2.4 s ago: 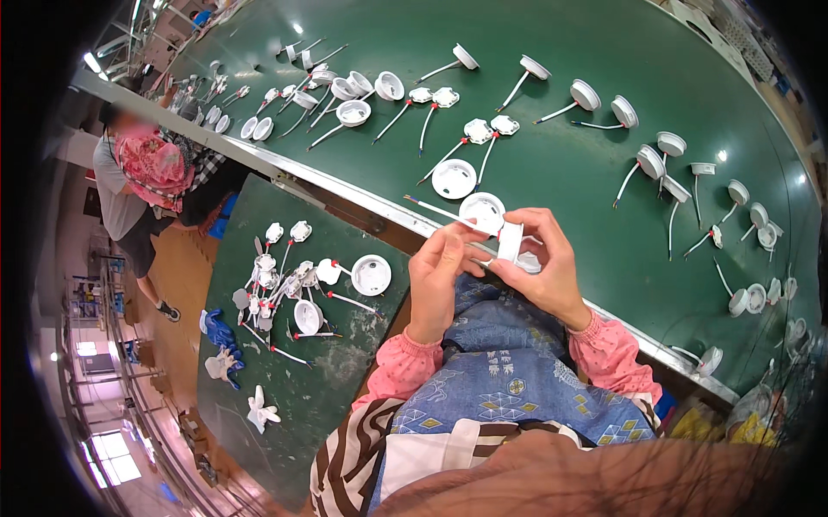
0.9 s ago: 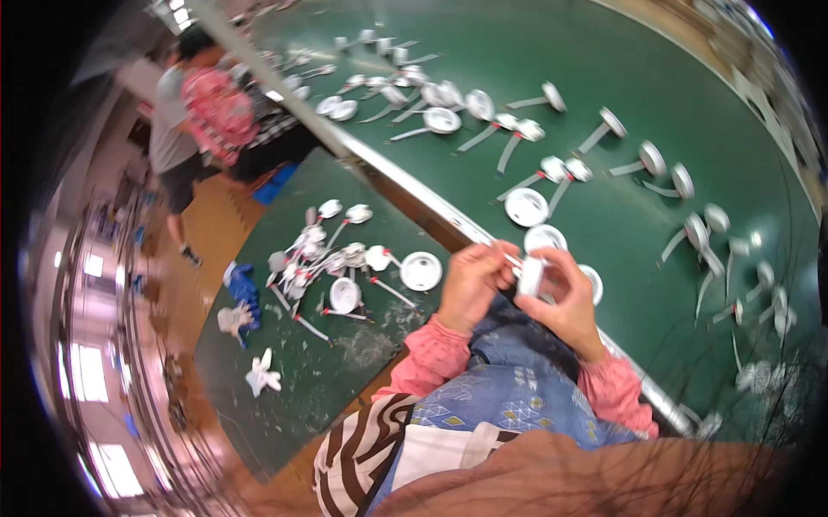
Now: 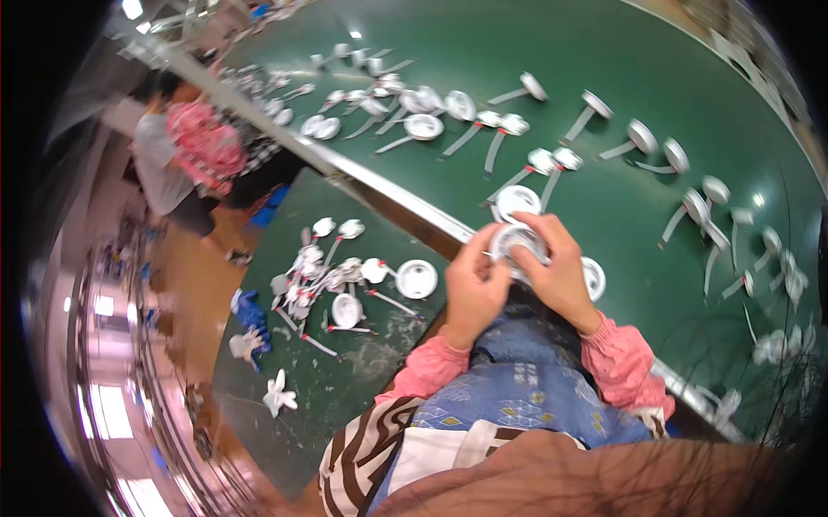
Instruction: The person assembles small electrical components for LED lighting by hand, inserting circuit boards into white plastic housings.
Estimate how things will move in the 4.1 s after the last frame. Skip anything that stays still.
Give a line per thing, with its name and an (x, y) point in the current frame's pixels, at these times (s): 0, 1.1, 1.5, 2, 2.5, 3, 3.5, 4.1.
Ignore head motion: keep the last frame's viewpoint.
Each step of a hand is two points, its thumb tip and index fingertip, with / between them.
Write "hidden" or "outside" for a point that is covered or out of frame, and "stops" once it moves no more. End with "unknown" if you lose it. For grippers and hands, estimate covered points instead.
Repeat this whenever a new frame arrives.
white round lamp housing with wired LED board: (517, 248) (514, 255) (506, 258) (506, 282) (517, 267) (521, 245) (523, 250) (519, 262)
left hand: (502, 259)/(501, 227) (501, 262)/(502, 235) (494, 256)/(490, 234) (495, 281)/(494, 261) (510, 273)/(506, 256) (513, 250)/(512, 234) (515, 253)/(515, 238) (510, 265)/(509, 250)
right hand: (520, 253)/(520, 221) (514, 249)/(514, 240) (515, 252)/(509, 237) (515, 273)/(512, 263) (525, 263)/(523, 253) (532, 243)/(531, 228) (534, 248)/(533, 238) (528, 257)/(527, 252)

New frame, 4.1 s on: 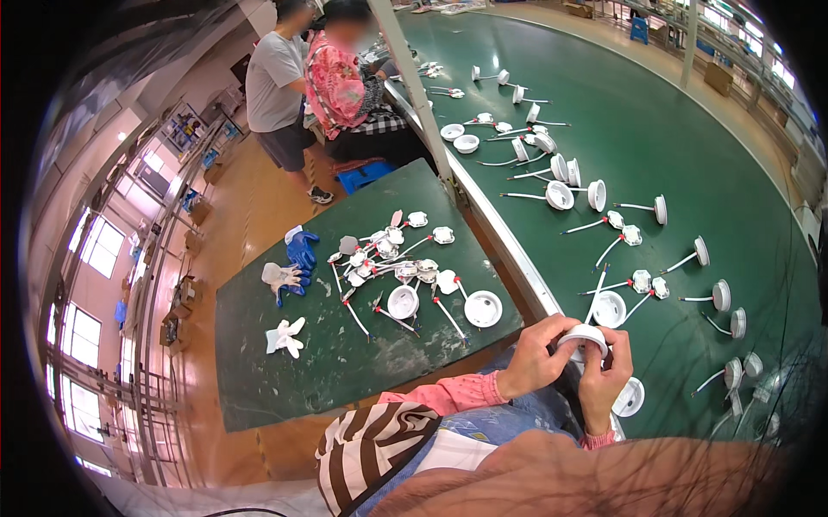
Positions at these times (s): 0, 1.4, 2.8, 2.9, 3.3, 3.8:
white round lamp housing with wired LED board: (583, 341) (577, 346) (558, 202) (544, 191) (490, 156) (507, 177)
left hand: (573, 340)/(580, 327) (569, 345)/(574, 334) (549, 206)/(548, 200) (533, 195)/(533, 188) (483, 158)/(484, 160) (502, 170)/(500, 174)
right hand: (592, 340)/(595, 336) (585, 344)/(586, 339) (557, 197)/(558, 191) (542, 186)/(543, 180) (490, 150)/(489, 151) (509, 174)/(507, 169)

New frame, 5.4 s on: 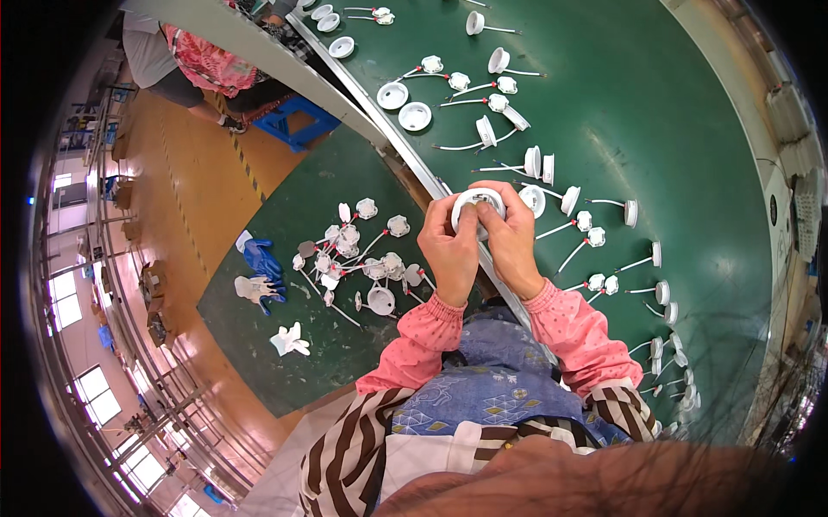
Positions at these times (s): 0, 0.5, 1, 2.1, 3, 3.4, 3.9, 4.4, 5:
white round lamp housing with wired LED board: (477, 209) (470, 200) (474, 197) (579, 213) (505, 204) (507, 207) stops
left hand: (468, 205)/(464, 198) (469, 194)/(468, 187) (467, 193)/(466, 186) (572, 272)/(589, 256) (497, 211)/(488, 186) (501, 210)/(497, 189) (502, 211)/(496, 191) stops
right hand: (480, 206)/(474, 192) (478, 194)/(471, 181) (475, 191)/(466, 177) (584, 186)/(570, 183) (512, 201)/(512, 182) (509, 205)/(509, 183) (509, 207)/(508, 187) (511, 208)/(510, 193) (508, 211)/(511, 201)

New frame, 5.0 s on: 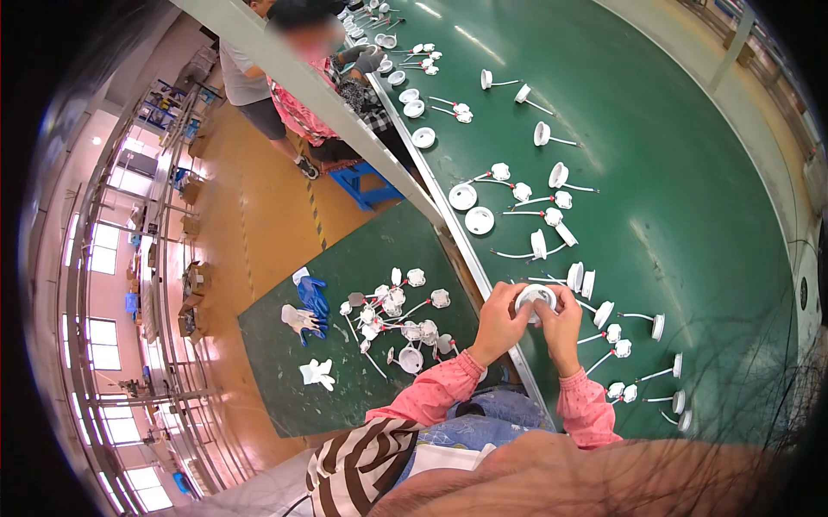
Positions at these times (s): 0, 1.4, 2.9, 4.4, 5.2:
white round lamp housing with wired LED board: (536, 302) (593, 301) (546, 410) (534, 390) (542, 392)
left hand: (528, 304)/(527, 287) (585, 300)/(594, 281) (543, 407)/(554, 398) (522, 395)/(533, 376) (530, 394)/(538, 379)
right hand: (536, 301)/(540, 292) (596, 301)/(600, 295) (554, 408)/(557, 408) (533, 406)/(548, 385) (547, 390)/(551, 382)

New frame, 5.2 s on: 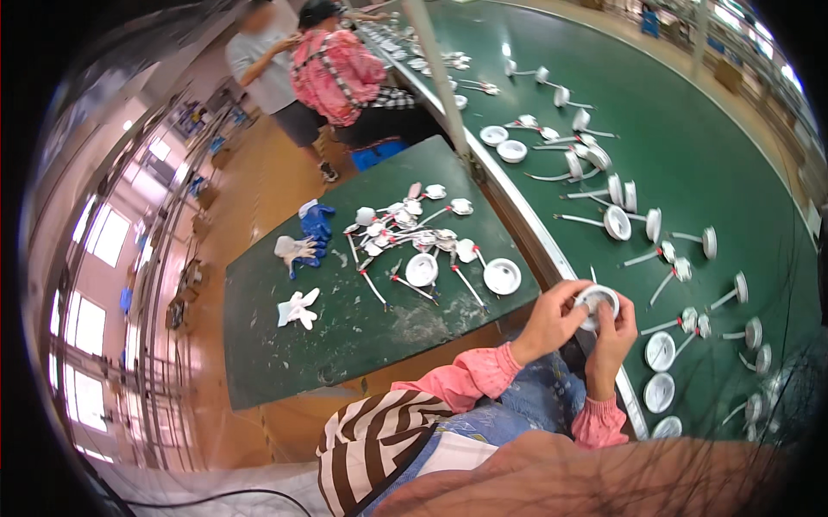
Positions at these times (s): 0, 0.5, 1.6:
white round lamp housing with wired LED board: (596, 306) (579, 295) (578, 300)
left hand: (582, 308)/(589, 286) (570, 291)/(575, 274) (565, 295)/(571, 279)
right hand: (602, 304)/(605, 293) (591, 291)/(591, 286) (588, 296)/(589, 290)

